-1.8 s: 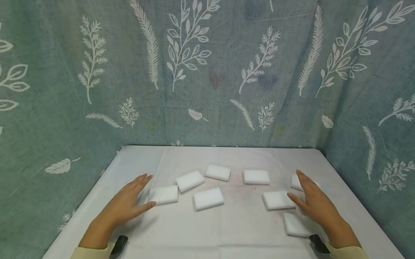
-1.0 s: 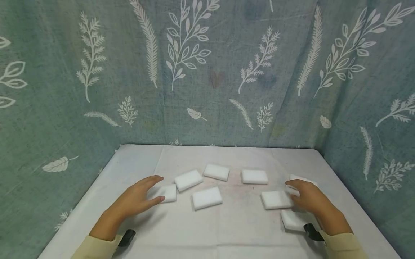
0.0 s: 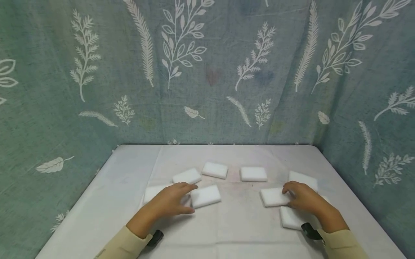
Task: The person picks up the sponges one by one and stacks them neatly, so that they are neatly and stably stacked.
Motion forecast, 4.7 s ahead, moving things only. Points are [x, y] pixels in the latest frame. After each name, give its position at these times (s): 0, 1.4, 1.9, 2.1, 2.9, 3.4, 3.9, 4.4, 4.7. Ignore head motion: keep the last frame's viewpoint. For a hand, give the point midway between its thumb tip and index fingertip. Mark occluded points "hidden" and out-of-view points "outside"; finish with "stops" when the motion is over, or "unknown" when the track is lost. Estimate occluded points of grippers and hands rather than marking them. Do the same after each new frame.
white rectangular sponge: [275, 197] [247, 195] [238, 199] [235, 199] [228, 203] [227, 207] stops
white rectangular sponge: [206, 196] [204, 190] [204, 186] [207, 186] [215, 189] [220, 194] [221, 194] [225, 195] [226, 196]
left hand: [188, 198] [186, 192] [186, 187] [189, 186] [195, 190] [201, 194] [203, 195] [206, 195] [206, 196]
right hand: [277, 199] [247, 199] [238, 200] [235, 198] [227, 198] stops

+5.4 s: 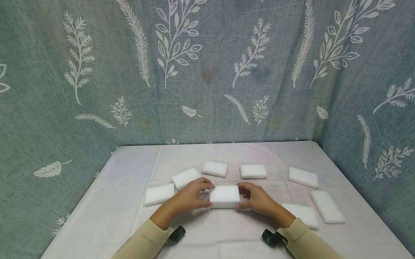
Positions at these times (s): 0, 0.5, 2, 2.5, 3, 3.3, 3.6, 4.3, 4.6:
white rectangular sponge: [160, 194] [160, 194] [160, 194] [160, 194] [160, 194] [160, 194] [159, 200] [155, 200] [155, 203]
left hand: [206, 195] [206, 195] [202, 193] [181, 188] [152, 191] [144, 195] [141, 197] stops

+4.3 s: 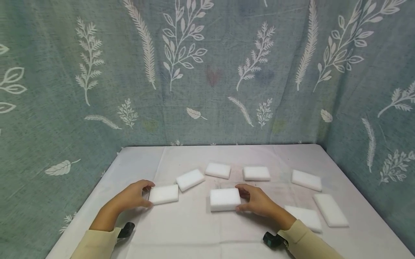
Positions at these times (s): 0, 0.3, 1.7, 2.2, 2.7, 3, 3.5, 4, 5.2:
white rectangular sponge: [225, 198] [225, 198] [225, 199] [225, 199] [229, 200] [229, 203] [225, 206] stops
white rectangular sponge: [163, 194] [163, 197] [192, 193] [199, 192] [210, 193] [214, 192] [218, 193] [222, 193] [227, 194]
left hand: [146, 196] [146, 197] [173, 195] [180, 194] [191, 195] [195, 194] [200, 194] [203, 193] [207, 194]

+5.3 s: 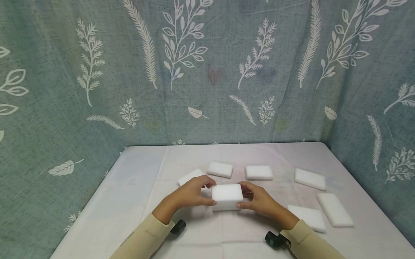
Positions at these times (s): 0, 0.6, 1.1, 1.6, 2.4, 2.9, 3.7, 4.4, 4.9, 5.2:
white rectangular sponge: [191, 176] [191, 176] [191, 176] [191, 176] [191, 176] [192, 179] [196, 178] [199, 178] [205, 180] [209, 182]
left hand: [209, 194] [210, 195] [209, 195] [207, 193] [183, 182] [179, 183] [181, 181] [184, 180] [188, 179] [191, 180]

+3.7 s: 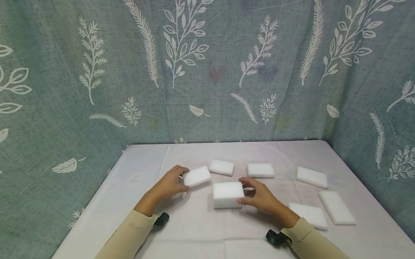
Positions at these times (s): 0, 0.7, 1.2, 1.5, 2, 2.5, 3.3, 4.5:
white rectangular sponge: [197, 176] [201, 176] [206, 177] [209, 178] [217, 180] [223, 182] [228, 185] [230, 187]
left hand: [182, 179] [186, 178] [190, 177] [193, 178] [200, 180] [205, 183] [210, 185] [212, 188]

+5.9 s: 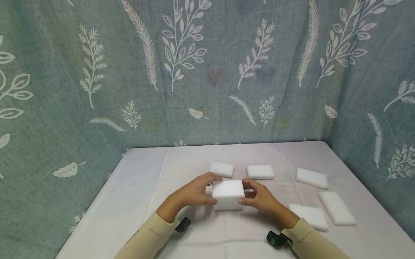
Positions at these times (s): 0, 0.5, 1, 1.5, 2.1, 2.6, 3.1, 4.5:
left hand: [212, 190] [212, 191] [210, 187] [204, 179] [205, 168] [205, 166] [204, 167] [203, 171]

